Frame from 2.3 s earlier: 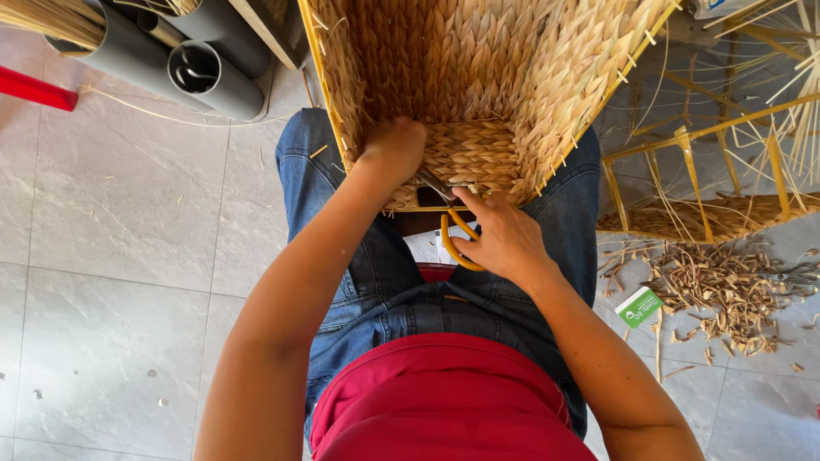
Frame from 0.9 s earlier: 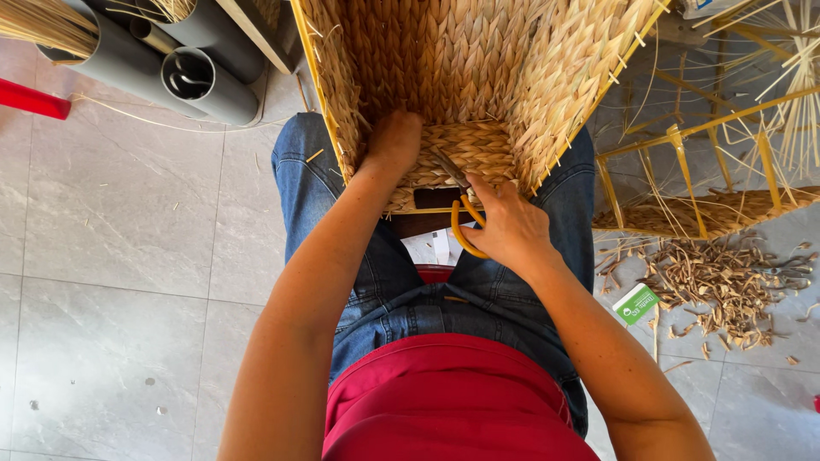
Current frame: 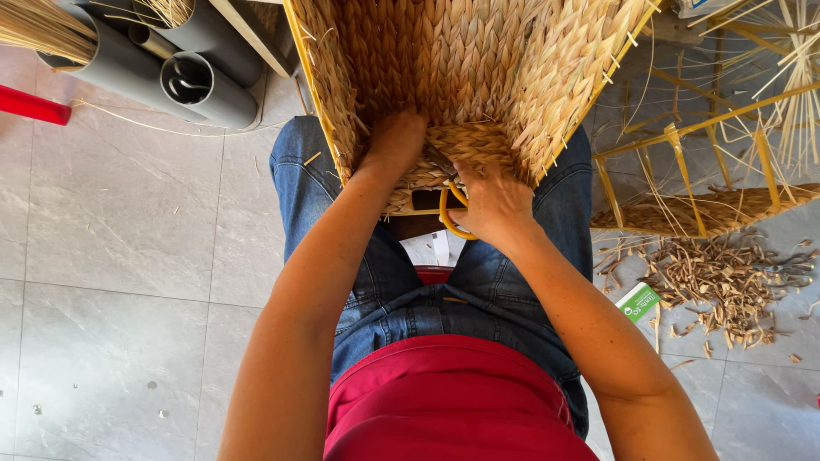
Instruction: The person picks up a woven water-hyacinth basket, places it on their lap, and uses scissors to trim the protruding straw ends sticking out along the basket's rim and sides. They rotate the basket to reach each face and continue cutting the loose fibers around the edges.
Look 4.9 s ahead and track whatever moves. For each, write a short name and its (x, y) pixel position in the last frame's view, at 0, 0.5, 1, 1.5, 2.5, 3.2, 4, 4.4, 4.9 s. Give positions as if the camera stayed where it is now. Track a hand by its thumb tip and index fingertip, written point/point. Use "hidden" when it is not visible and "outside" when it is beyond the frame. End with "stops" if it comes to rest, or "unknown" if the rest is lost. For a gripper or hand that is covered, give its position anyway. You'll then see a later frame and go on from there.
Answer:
woven water-hyacinth basket: (446, 85) (444, 85) (445, 83) (442, 80) (437, 86) (443, 89) (451, 83) (465, 79) (471, 77)
yellow-handled scissors: (452, 191) (453, 190) (446, 181) (438, 174) (431, 174) (474, 216) (479, 188) (483, 186) (479, 191)
left hand: (414, 130)/(420, 127) (412, 119)/(421, 114) (411, 114)/(408, 117) (412, 116)/(407, 117) (400, 114)/(404, 114) (446, 132)/(452, 119) (468, 126)/(472, 117) (473, 122)/(474, 117) (482, 127)/(469, 122)
right hand: (447, 218)/(460, 160) (451, 198)/(456, 164) (436, 205)/(455, 155) (428, 196)/(444, 148) (429, 184)/(435, 151) (462, 259)/(491, 196) (460, 215)/(503, 166) (468, 204)/(506, 169) (466, 209)/(501, 169)

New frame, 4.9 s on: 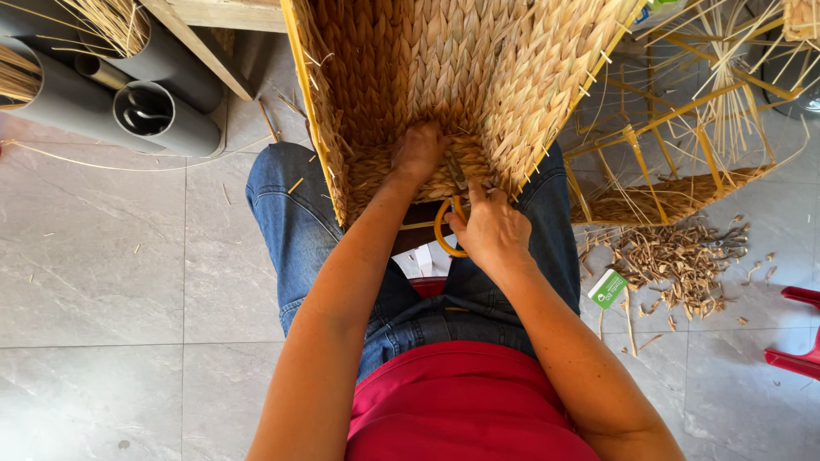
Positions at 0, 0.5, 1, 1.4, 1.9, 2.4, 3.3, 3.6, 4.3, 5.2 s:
woven water-hyacinth basket: (436, 92) (431, 91) (432, 90) (429, 88) (425, 95) (424, 118) (413, 111) stops
yellow-handled scissors: (457, 200) (459, 197) (453, 187) (451, 185) (456, 217) (510, 253) (512, 248) (502, 245) (496, 231) (493, 229)
left hand: (450, 138)/(437, 134) (447, 143)/(439, 132) (438, 134)/(439, 126) (437, 141)/(443, 127) (441, 125)/(440, 121) (244, 215)/(209, 189) (469, 190)/(472, 172) (478, 179)/(475, 173) stops
right hand: (447, 218)/(476, 177) (444, 221)/(479, 180) (439, 207)/(475, 170) (441, 200)/(476, 166) (455, 230)/(468, 194) (495, 286)/(513, 237) (532, 256)/(510, 249) (527, 246)/(499, 244) (527, 231)/(494, 234) (500, 227)/(483, 226)

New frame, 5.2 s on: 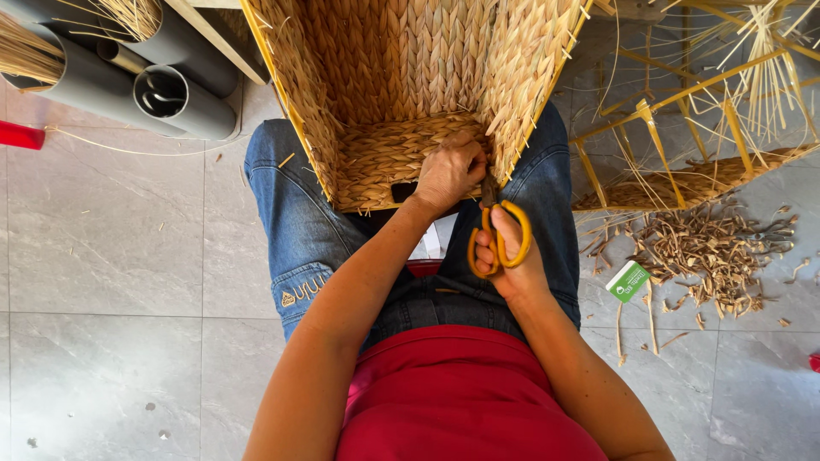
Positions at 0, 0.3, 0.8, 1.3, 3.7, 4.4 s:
woven water-hyacinth basket: (413, 90) (414, 87) (415, 87) (420, 85) (400, 79) (394, 80)
yellow-handled scissors: (493, 213) (496, 219) (493, 209) (493, 205) (548, 249) (556, 217)
left hand: (478, 161)/(475, 160) (474, 155)/(474, 147) (483, 157)/(479, 156) (485, 157)/(481, 154) outside (381, 0)/outside
right hand: (499, 210)/(484, 210) (505, 219)/(486, 216) (503, 203)/(486, 208) (487, 203)/(485, 207) (532, 269)/(552, 225) (543, 239)/(568, 192)

